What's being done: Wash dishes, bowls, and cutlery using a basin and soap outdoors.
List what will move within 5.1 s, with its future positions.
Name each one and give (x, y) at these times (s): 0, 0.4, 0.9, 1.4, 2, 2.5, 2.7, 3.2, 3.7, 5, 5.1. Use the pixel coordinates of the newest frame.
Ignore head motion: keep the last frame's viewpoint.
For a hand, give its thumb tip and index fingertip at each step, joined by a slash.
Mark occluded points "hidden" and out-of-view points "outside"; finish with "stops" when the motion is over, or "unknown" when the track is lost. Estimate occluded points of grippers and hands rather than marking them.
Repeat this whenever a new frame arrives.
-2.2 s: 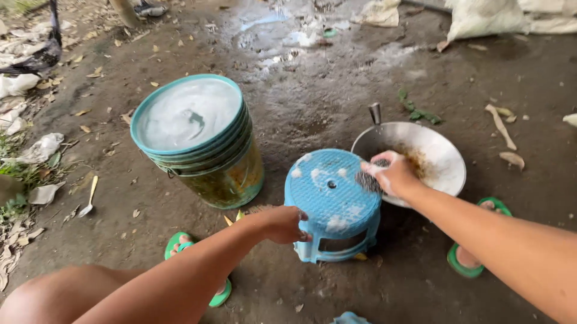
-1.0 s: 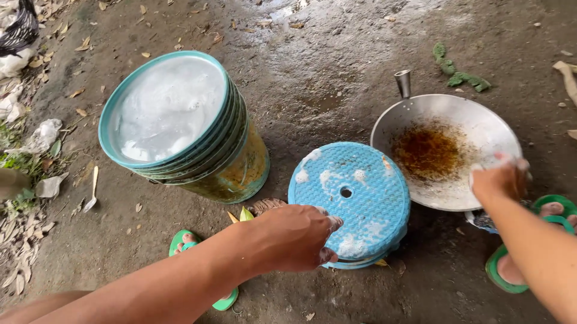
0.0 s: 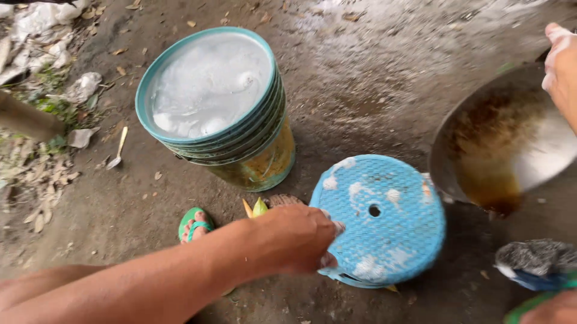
metal wok: (505, 140) (530, 120) (436, 264) (407, 279) (412, 231) (410, 219) (409, 222) (391, 237) (402, 273) stops
steel wool scourer: (537, 257) (537, 257) (537, 257) (537, 257) (525, 262) (514, 266) (523, 267) outside outside (439, 175) (508, 157)
dark blue dishcloth: (539, 281) (539, 281) (539, 281) (539, 281) (539, 281) (528, 288) (524, 290) outside (504, 214) (361, 193) (353, 187)
left hand: (332, 266)/(325, 240) (320, 282)/(317, 248) (305, 273)/(314, 232) (312, 280)/(300, 268) (290, 306)/(290, 265) (289, 290)/(287, 262) (283, 288)/(278, 265) (272, 280)/(265, 258) (396, 307)/(374, 206) (336, 133)/(364, 155) (326, 128)/(353, 158)
right hand: (570, 60)/(572, 60) outside (435, 170)/(449, 117) (317, 300)/(318, 295) (518, 275)/(553, 242) (514, 283)/(517, 265) (529, 283)/(530, 262) outside outside (400, 229)/(412, 170) (444, 201)/(473, 165)

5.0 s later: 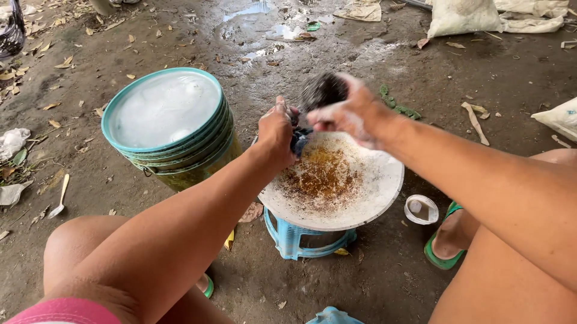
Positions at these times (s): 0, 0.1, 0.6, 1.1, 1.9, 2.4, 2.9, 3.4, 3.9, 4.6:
steel wool scourer: (324, 93) (345, 78) (398, 50) (500, 38) (539, 52) (351, 164) (319, 207) (295, 185) (341, 167) (318, 206)
dark blue dishcloth: (298, 138) (293, 134) (298, 136) (369, 145) (424, 208) stops
left hand: (276, 99)/(294, 111) (270, 96)/(289, 112) (286, 89)/(294, 108) (380, 120)/(386, 121) (422, 142)/(415, 131) (279, 197)/(253, 194) (245, 217)/(248, 217) (248, 215)/(251, 210) (246, 217)/(249, 209) (244, 211)/(246, 209)
right hand: (312, 117)/(313, 95) (326, 99)/(335, 85) (378, 65)/(389, 65) (480, 51)/(484, 49) (517, 60)/(522, 59) (356, 192)/(347, 166) (335, 228)/(321, 216) (305, 189)/(298, 179) (348, 187)/(338, 168) (333, 224)/(319, 210)

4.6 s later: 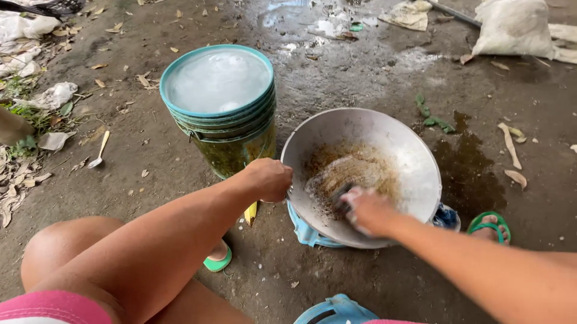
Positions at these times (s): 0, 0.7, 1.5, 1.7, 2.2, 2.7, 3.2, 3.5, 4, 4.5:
steel wool scourer: (345, 199) (366, 176) (332, 162) (351, 153) (316, 196) (362, 159) (347, 184) (353, 170) (334, 194) (348, 212)
left hand: (273, 191)/(275, 191) (267, 192)/(269, 190) (285, 185)/(280, 173) (294, 192)/(271, 177) (293, 199)/(281, 173) (294, 202)/(276, 179) (293, 202)/(279, 178) (297, 204)/(281, 180) stops
right hand: (357, 219)/(344, 203) (360, 204)/(356, 179) (353, 184)/(333, 172) (350, 170)/(341, 153) (319, 210)/(311, 188) (358, 179)/(346, 166) (354, 186)/(351, 176) (359, 190)/(345, 174) (331, 214)/(329, 204) (346, 217)/(351, 217)

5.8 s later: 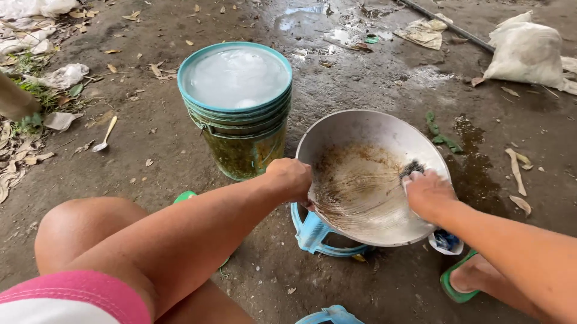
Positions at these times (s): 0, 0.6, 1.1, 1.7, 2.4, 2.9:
steel wool scourer: (412, 172) (395, 179) (401, 169) (413, 150) (408, 195) (407, 182)
right hand: (405, 182)/(410, 181) (395, 205)/(395, 197) (401, 208)/(398, 199) (415, 168)/(417, 163) (416, 224)/(415, 220) (410, 203)/(403, 197)

